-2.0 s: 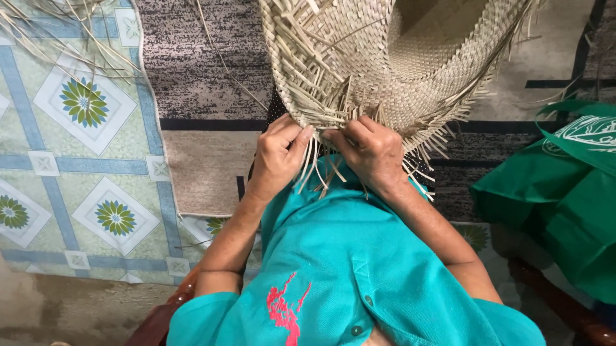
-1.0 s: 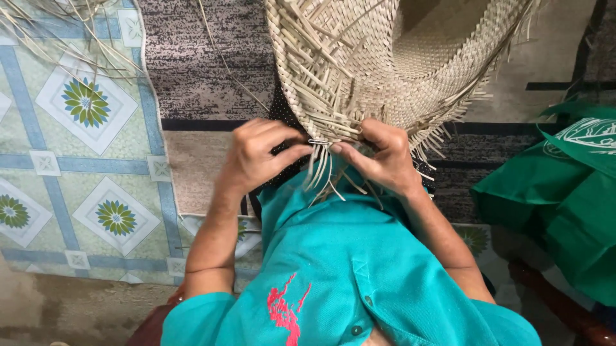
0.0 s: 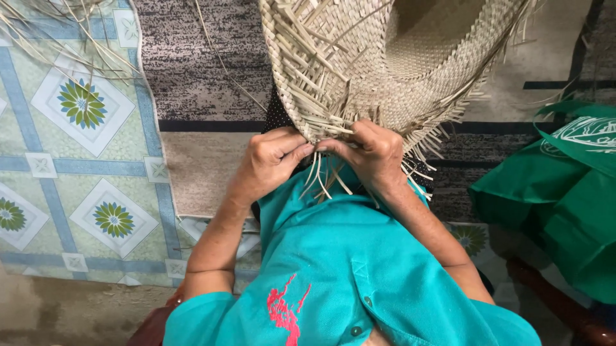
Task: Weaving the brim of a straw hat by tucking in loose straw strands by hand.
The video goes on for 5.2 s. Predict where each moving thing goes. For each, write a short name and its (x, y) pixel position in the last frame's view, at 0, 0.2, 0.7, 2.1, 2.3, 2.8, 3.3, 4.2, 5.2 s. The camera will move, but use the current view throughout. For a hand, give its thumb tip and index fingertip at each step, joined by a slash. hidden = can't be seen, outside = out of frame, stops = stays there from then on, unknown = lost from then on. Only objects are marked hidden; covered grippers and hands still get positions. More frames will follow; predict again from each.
left hand: (312, 145)/(314, 145) (305, 140)/(308, 147) (294, 158)/(307, 154) (297, 142)/(297, 134) (300, 142)/(297, 133) (310, 143)/(304, 124) (312, 140)/(301, 145) (308, 137)/(305, 136) (298, 131)/(302, 145)
right hand: (323, 144)/(354, 146) (324, 147)/(364, 144) (332, 146)/(357, 149) (325, 138)/(352, 142) (327, 139)/(351, 143) (327, 139)/(347, 140) (323, 134)/(352, 140) (333, 136)/(350, 138) (327, 134)/(345, 139)

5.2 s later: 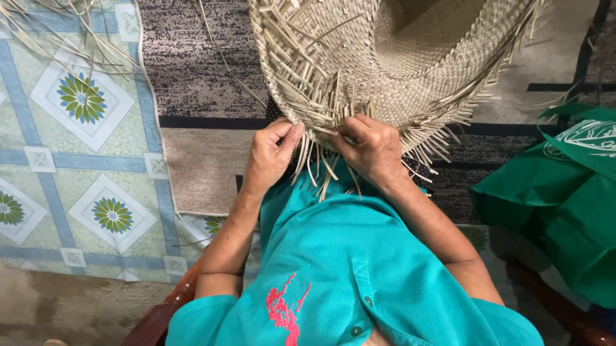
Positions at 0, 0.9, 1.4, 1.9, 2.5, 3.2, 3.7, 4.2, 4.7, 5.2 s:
left hand: (299, 129)/(303, 143) (301, 126)/(304, 143) (297, 152)/(301, 151) (301, 141)/(292, 131) (311, 138)/(305, 128) (306, 133)/(296, 128) (308, 128)/(304, 126) (313, 129)/(310, 134) (311, 122)/(315, 130) (311, 134)/(304, 145)
right hand: (329, 133)/(347, 138) (317, 140)/(336, 142) (316, 135)/(337, 139) (316, 133)/(335, 137) (318, 135)/(335, 140) (326, 134)/(351, 136) (340, 142)/(354, 143) (337, 134)/(358, 142) (332, 131)/(347, 139) (324, 139)/(343, 138)

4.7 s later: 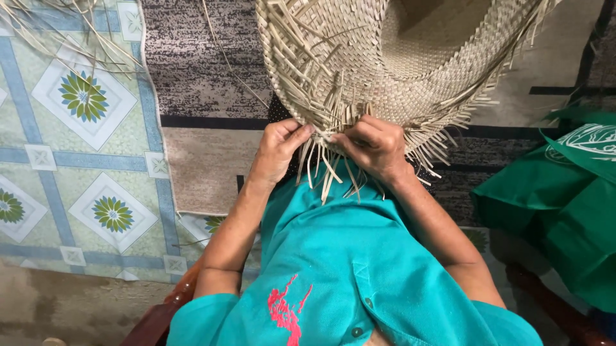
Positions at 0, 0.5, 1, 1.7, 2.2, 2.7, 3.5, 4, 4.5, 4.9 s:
woven straw hat: (385, 62) (385, 61) (391, 58) (403, 32) (406, 33) (416, 9) outside (402, 30) (392, 36) (388, 41)
left hand: (315, 124)/(319, 131) (315, 136)/(307, 147) (312, 167)/(295, 178) (289, 187)/(292, 184) (308, 154)/(300, 142) (304, 161)/(301, 157) (310, 134)/(287, 129) (307, 128)/(300, 125) (297, 115)/(294, 118) (297, 132)/(300, 132)
right hand: (335, 133)/(350, 141) (327, 140)/(347, 140) (324, 145)/(352, 143) (329, 145)/(344, 144) (318, 151)/(347, 141) (319, 161)/(328, 149) (333, 147)/(332, 138) (340, 146)/(326, 141) (363, 184)/(365, 161) (332, 148)/(322, 139)

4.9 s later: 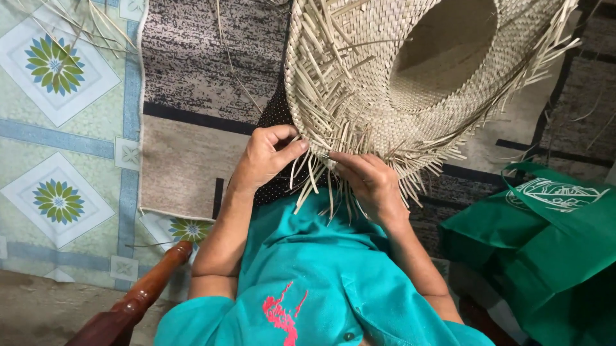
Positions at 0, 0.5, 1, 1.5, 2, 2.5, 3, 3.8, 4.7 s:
woven straw hat: (409, 77) (409, 77) (408, 74) (408, 71) (413, 64) (417, 64) (418, 65) (414, 71) (414, 75)
left hand: (307, 145)/(309, 145) (317, 139)/(318, 144) (308, 139)/(309, 148) (319, 141)/(321, 147) (317, 136)/(315, 157) (312, 153)/(315, 167) (295, 148)/(306, 155) (303, 157)/(298, 150) (315, 156)/(299, 136)
right hand: (339, 166)/(332, 156) (341, 161)/(334, 155) (346, 165)/(338, 155) (346, 164)/(335, 158) (347, 163)/(337, 160) (331, 160)/(331, 157) stops

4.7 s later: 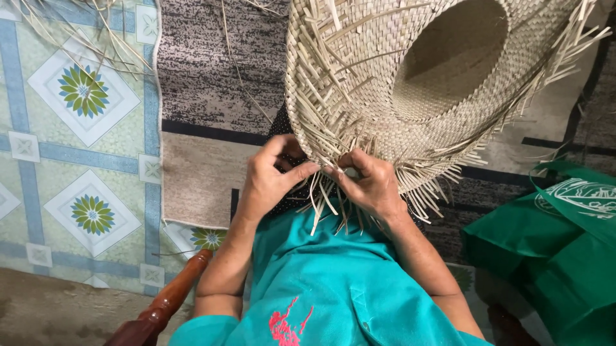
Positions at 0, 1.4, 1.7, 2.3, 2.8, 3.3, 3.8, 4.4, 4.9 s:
woven straw hat: (418, 81) (409, 89) (407, 89) (406, 86) (402, 88) (409, 86) stops
left hand: (318, 169)/(302, 149) (321, 167)/(317, 170) (321, 166)/(320, 172) (317, 158)/(316, 173) (314, 170)/(303, 177) (306, 174)/(317, 175) (305, 220)/(310, 219) (313, 175)/(309, 167) (326, 174)/(309, 172)
right hand: (332, 171)/(341, 171) (343, 170)/(356, 178) (341, 169)/(353, 180) (337, 168)/(352, 176) (326, 176)/(350, 175) (331, 174)/(350, 177) (328, 172)/(348, 175) (327, 171)/(345, 178) (334, 176)/(342, 177)

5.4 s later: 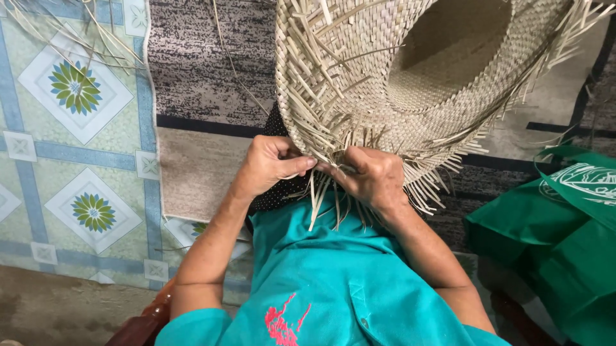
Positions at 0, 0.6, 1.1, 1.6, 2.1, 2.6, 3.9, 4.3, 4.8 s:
woven straw hat: (406, 77) (410, 79) (405, 80) (404, 78) (406, 75) (405, 78) (404, 80) (404, 81) (389, 82)
left hand: (313, 166)/(308, 164) (307, 143)/(301, 141) (319, 150)/(315, 155) (317, 147)/(320, 160) (309, 152)/(313, 168) (318, 163)/(317, 170) (310, 171)/(306, 163) (310, 166)/(306, 158) (312, 163)/(294, 155)
right hand: (329, 163)/(350, 168) (365, 192)/(377, 189) (338, 161)/(348, 167) (336, 156)/(343, 167) (337, 157)/(344, 160) (324, 159)/(344, 168) (325, 167)/(343, 167) (324, 164)/(346, 168) (328, 161)/(345, 164)

